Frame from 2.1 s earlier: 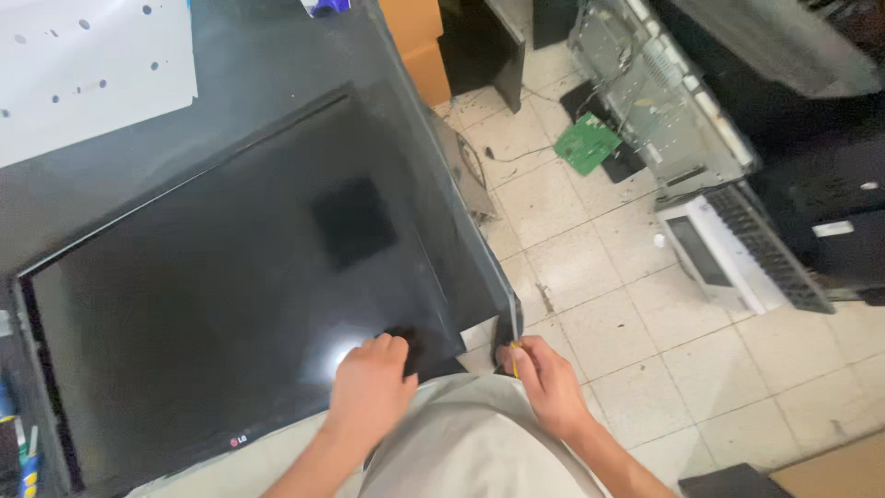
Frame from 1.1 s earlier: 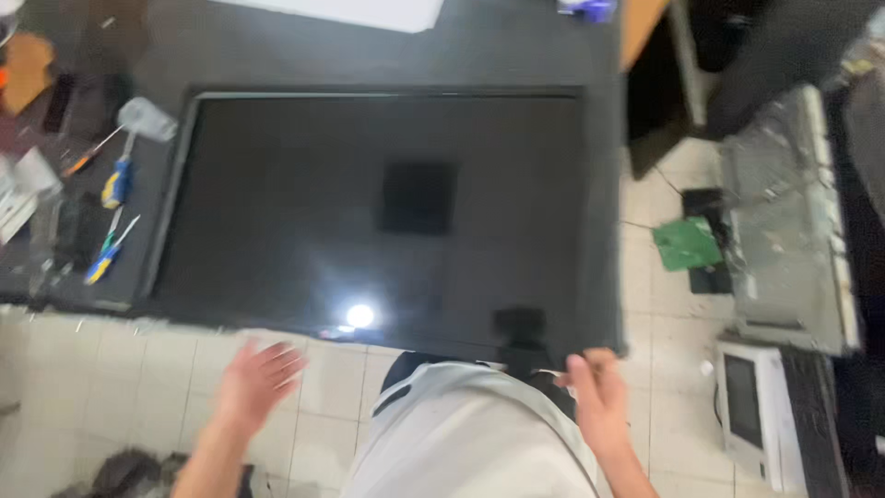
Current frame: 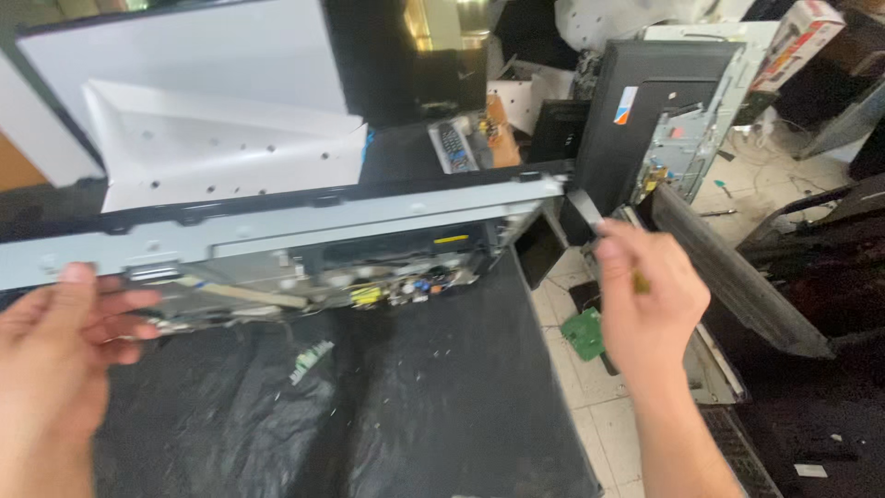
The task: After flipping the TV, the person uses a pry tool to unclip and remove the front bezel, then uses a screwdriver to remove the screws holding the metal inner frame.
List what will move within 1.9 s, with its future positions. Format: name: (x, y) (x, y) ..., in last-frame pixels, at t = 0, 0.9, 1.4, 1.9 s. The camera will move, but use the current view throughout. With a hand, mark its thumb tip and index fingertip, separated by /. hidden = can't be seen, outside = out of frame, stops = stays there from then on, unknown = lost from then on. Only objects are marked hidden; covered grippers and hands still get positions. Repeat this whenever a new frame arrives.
TV display panel with metal frame: (318, 256) (316, 244) (317, 240) (292, 263)
black LG front bezel: (304, 199) (310, 194) (298, 169) (293, 206)
small yellow screwdriver: (613, 242) (536, 173) (573, 154) (610, 136)
left hand: (86, 265)/(118, 287) (85, 268)/(113, 284) (89, 262)/(113, 281) (39, 300)/(72, 292)
right hand: (616, 240)/(601, 231) (548, 196)/(549, 193) (574, 135)/(582, 179) (579, 149)/(575, 155)

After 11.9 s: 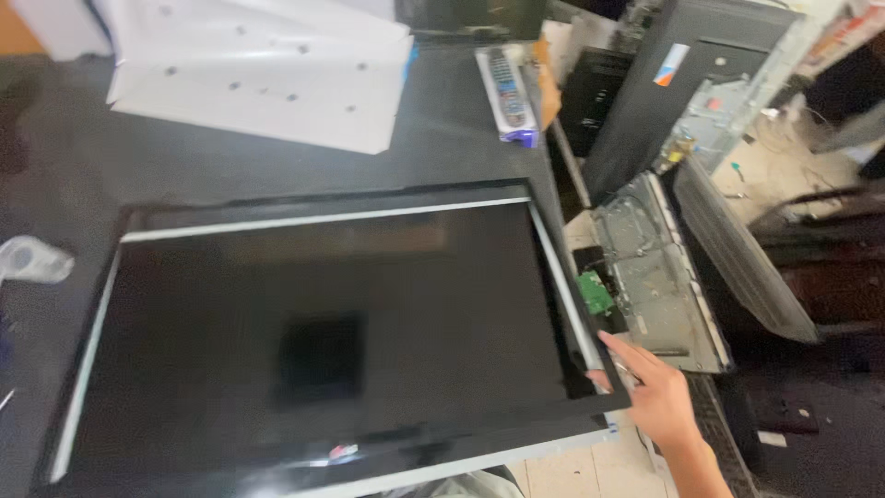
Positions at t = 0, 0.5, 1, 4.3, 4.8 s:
TV display panel with metal frame: (332, 353) (356, 325) (376, 302) stops
black LG front bezel: (346, 329) (372, 310) (397, 293) outside outside

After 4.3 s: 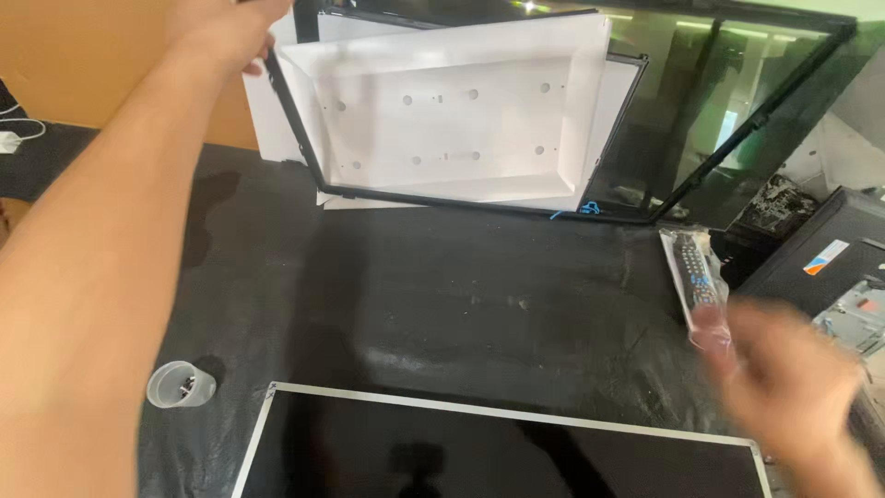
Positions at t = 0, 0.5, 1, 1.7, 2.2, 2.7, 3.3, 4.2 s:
black LG front bezel: (532, 111) (511, 122) (491, 132) (491, 132) (491, 132) (491, 132) hidden hidden

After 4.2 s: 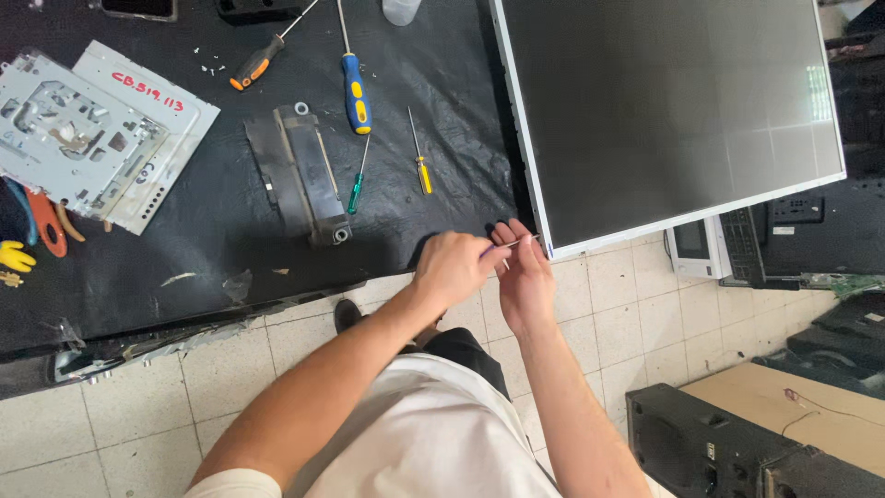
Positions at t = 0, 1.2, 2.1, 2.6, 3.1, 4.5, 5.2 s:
short blue and yellow screwdriver: (498, 248) (485, 236) (481, 235) (458, 180) (440, 62) (451, 17) (478, 10)
left hand: (502, 247)/(492, 255) (500, 233)/(477, 237) (499, 234)/(474, 244) (468, 193)/(461, 179) (440, 66)/(435, 53) (451, 23)/(444, 11) (435, 2)/(437, 10)
right hand: (528, 237)/(513, 221) (511, 229)/(507, 222) (519, 229)/(512, 218) (505, 233)/(492, 232) (480, 75)/(471, 68) (473, 6)/(463, 9) outside

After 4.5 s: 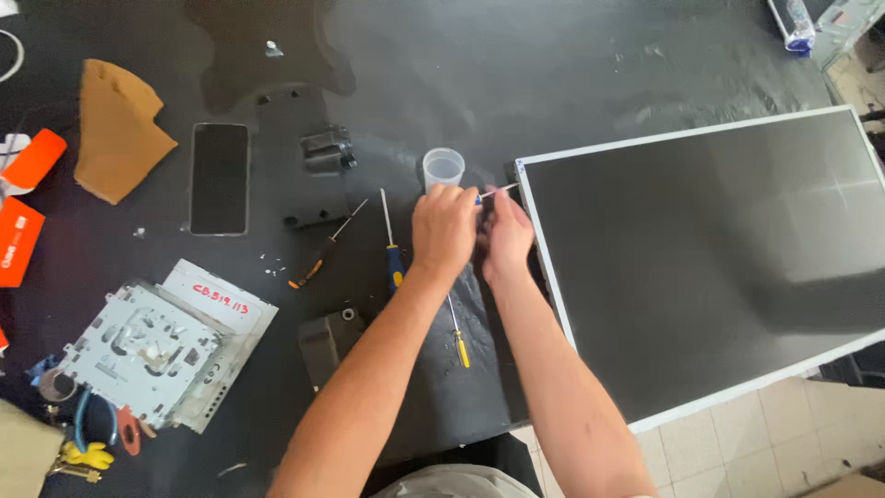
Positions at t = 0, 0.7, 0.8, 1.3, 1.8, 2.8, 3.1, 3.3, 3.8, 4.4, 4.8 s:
short blue and yellow screwdriver: (481, 196) (507, 190) (509, 186) (482, 188) (487, 189) (469, 187) (472, 190) (490, 190) (420, 237) (263, 488) outside
left hand: (481, 208)/(474, 199) (466, 195)/(468, 199) (464, 198)/(464, 202) (481, 184)/(458, 195) (484, 183)/(463, 183) (478, 193)/(461, 189) (489, 200)/(464, 193) (491, 199)/(466, 193) (421, 239)/(406, 258) outside/(270, 488) outside
right hand: (501, 193)/(493, 191) (403, 136)/(421, 138) (424, 123)/(438, 135) (495, 186)/(482, 176) (497, 182)/(484, 182) (511, 185)/(506, 175) (511, 187)/(508, 176) (512, 187)/(509, 177) (467, 178)/(460, 191) (409, 141)/(404, 140) (522, 460)/(500, 493)

